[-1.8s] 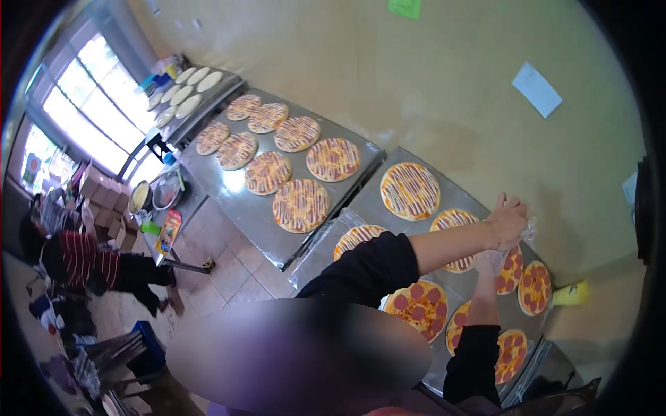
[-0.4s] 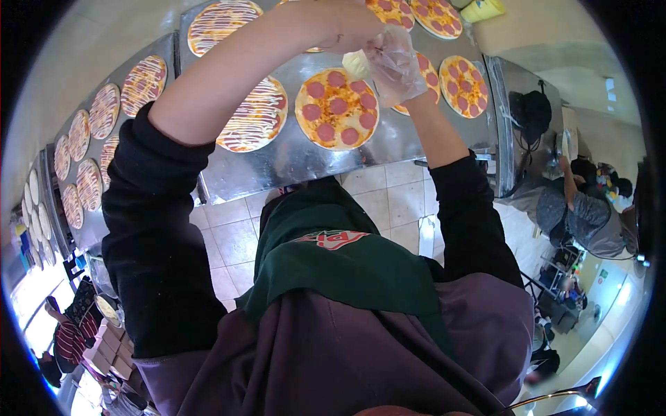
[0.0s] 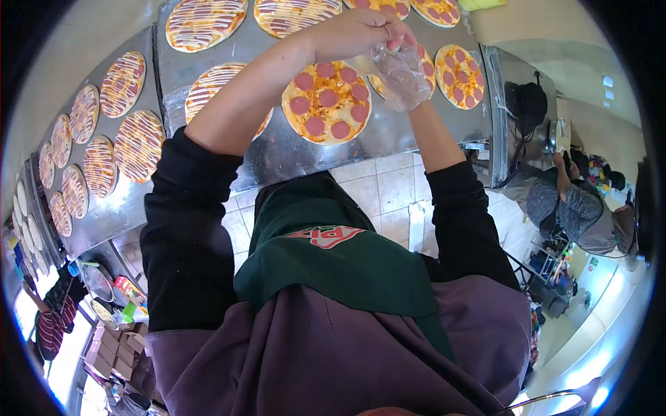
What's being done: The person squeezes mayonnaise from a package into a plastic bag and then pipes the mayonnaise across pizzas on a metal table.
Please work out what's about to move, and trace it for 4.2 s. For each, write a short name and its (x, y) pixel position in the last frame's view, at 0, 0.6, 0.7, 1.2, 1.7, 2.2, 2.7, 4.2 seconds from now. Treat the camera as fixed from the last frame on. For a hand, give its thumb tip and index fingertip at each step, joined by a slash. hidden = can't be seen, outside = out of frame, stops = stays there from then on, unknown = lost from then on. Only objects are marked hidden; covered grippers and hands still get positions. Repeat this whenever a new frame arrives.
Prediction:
clear plastic piping bag of mayonnaise: (391, 64) (355, 45) (358, 46) (371, 53) (382, 62) (359, 53) (326, 46) (321, 64)
left hand: (403, 30)/(394, 49) (359, 1)/(356, 19) (364, 6)/(359, 23) (377, 10)/(368, 27) (387, 21)/(381, 38) (361, 11)/(354, 28) outside/(322, 21) (312, 13)/(316, 37)
right hand: (369, 41)/(374, 29) (345, 10)/(343, 10) (347, 13)/(344, 12) (340, 29)/(341, 27) (352, 42)/(355, 32) (344, 41)/(345, 32) (303, 19)/(301, 15) (296, 55)/(298, 47)

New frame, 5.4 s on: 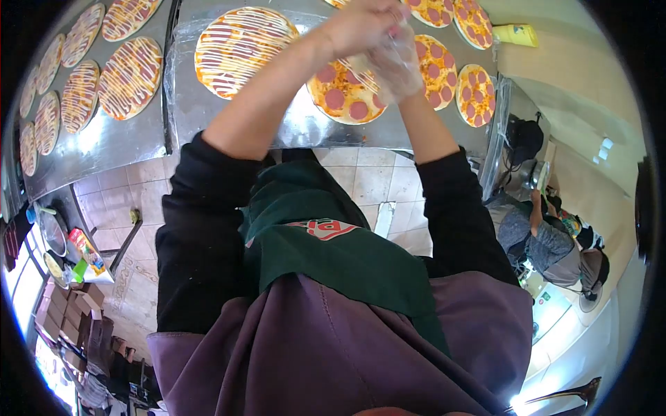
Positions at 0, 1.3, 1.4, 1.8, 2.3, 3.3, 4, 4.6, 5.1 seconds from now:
clear plastic piping bag of mayonnaise: (389, 62) (402, 96) (385, 80) (388, 94) (356, 75) (375, 106) (354, 101) (377, 98) (491, 96)
left hand: (395, 9)/(390, 26) (424, 52)/(410, 70) (398, 27)/(388, 47) (405, 45)/(395, 66) (371, 17)/(366, 44) (391, 52)/(372, 79) (368, 41)/(352, 69) (403, 41)/(380, 66) (532, 75)/(512, 79)
right hand: (362, 36)/(364, 29) (372, 67)/(378, 58) (357, 60)/(363, 51) (363, 69)/(366, 62) (345, 55)/(346, 46) (345, 80)/(354, 71) (329, 80)/(341, 64) (344, 66)/(354, 49) (482, 66)/(480, 59)

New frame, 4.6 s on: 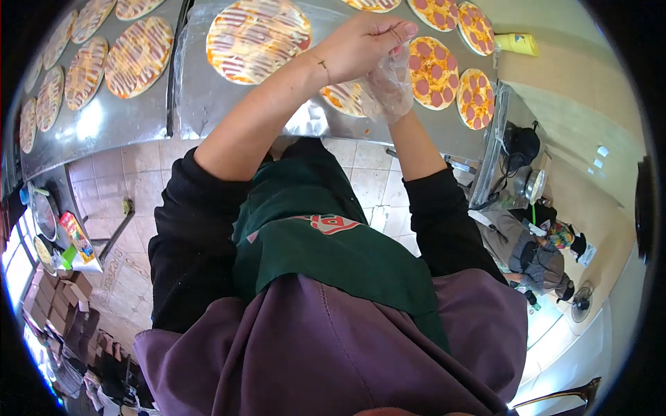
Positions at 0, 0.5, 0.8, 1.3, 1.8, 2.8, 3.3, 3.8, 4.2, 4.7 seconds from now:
clear plastic piping bag of mayonnaise: (387, 83) (493, 94) (498, 70) (487, 57) (479, 49) (498, 74) (492, 62) (475, 44) (496, 77) (487, 67)
left hand: (417, 29)/(394, 52) (531, 74)/(513, 78) (534, 49)/(521, 51) (515, 34)/(504, 40) (516, 25)/(503, 32) (515, 44)/(508, 49) (512, 33)/(503, 38) (498, 15)/(493, 23) (511, 46)/(501, 50) (505, 36)/(499, 43)
right hand: (357, 53)/(366, 39) (485, 66)/(483, 60) (486, 46)/(485, 42) (474, 37)/(474, 33) (460, 24)/(461, 21) (480, 42)/(482, 41) (486, 46)/(486, 41) (480, 41)/(476, 35) (482, 49)/(485, 44) (472, 46)/(471, 40)

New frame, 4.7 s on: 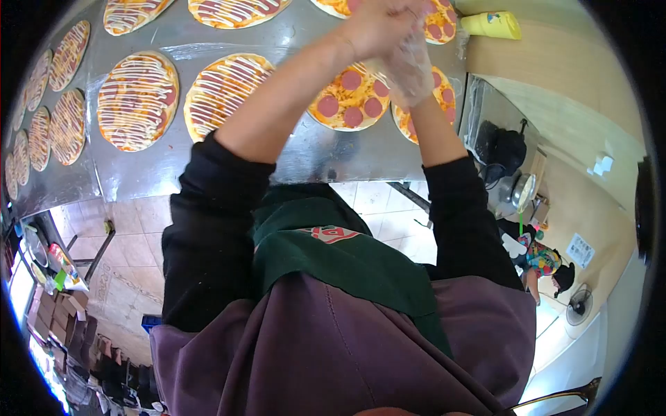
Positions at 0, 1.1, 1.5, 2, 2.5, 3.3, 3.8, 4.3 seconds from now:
clear plastic piping bag of mayonnaise: (404, 64) (383, 64) (402, 84) (350, 56) (367, 78) (342, 71) (374, 101) (385, 120)
left hand: (424, 5)/(422, 20) outside/(398, 14) (418, 28)/(411, 46) outside (372, 6)/(375, 26) outside/(352, 19) (384, 30)/(387, 52) (399, 62)/(394, 77)
right hand: (380, 36)/(378, 27) (363, 30)/(357, 19) (372, 56)/(370, 43) (319, 31)/(315, 13) (356, 53)/(349, 42) (325, 47)/(320, 38) (348, 61)/(344, 57) (349, 78)/(352, 75)

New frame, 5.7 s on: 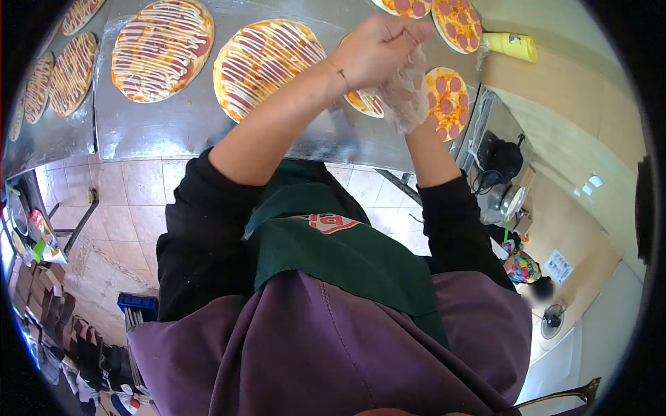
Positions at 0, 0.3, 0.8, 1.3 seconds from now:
clear plastic piping bag of mayonnaise: (402, 92) (403, 99) (455, 86) (490, 1)
left hand: (433, 31)/(412, 55) (432, 41)/(414, 63) (503, 52)/(481, 63) unknown
right hand: (369, 55)/(375, 51) (369, 65)/(375, 60) (441, 48)/(437, 34) outside

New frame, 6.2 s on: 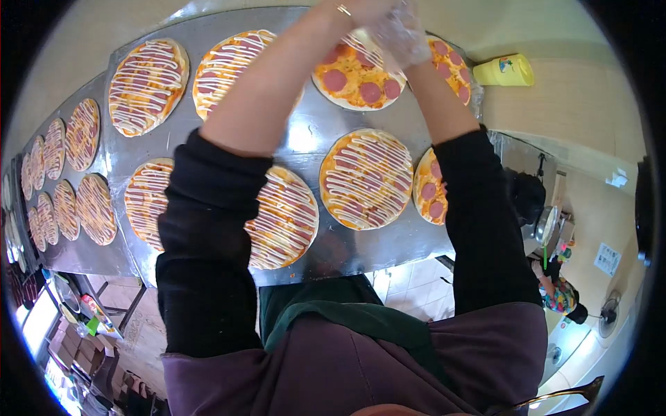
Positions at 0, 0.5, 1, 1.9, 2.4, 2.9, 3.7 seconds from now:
clear plastic piping bag of mayonnaise: (393, 33) (427, 67) (359, 29) (408, 65) (350, 35) (373, 50) (345, 50)
right hand: (389, 24)/(396, 5) (391, 33)/(399, 15) (349, 21)/(350, 2) (391, 32)/(375, 13) (314, 5)/outside (336, 6)/outside (297, 18)/(304, 5)

